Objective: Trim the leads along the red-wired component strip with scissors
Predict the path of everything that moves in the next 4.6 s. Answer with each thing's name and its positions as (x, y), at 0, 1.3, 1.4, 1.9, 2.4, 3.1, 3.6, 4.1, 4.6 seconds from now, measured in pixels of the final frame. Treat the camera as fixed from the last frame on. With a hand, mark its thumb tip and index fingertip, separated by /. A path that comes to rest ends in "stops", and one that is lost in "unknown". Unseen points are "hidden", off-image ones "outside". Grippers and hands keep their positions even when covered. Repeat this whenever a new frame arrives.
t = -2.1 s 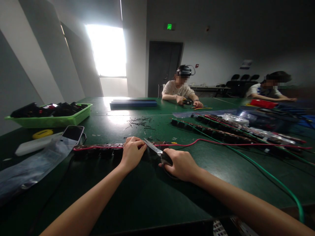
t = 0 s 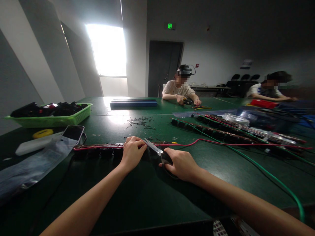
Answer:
right hand: (161, 163)/(166, 156) (162, 163)/(165, 155) (163, 162)/(165, 154) (165, 158)/(164, 150) (164, 159)/(166, 151) (162, 164)/(165, 154) stops

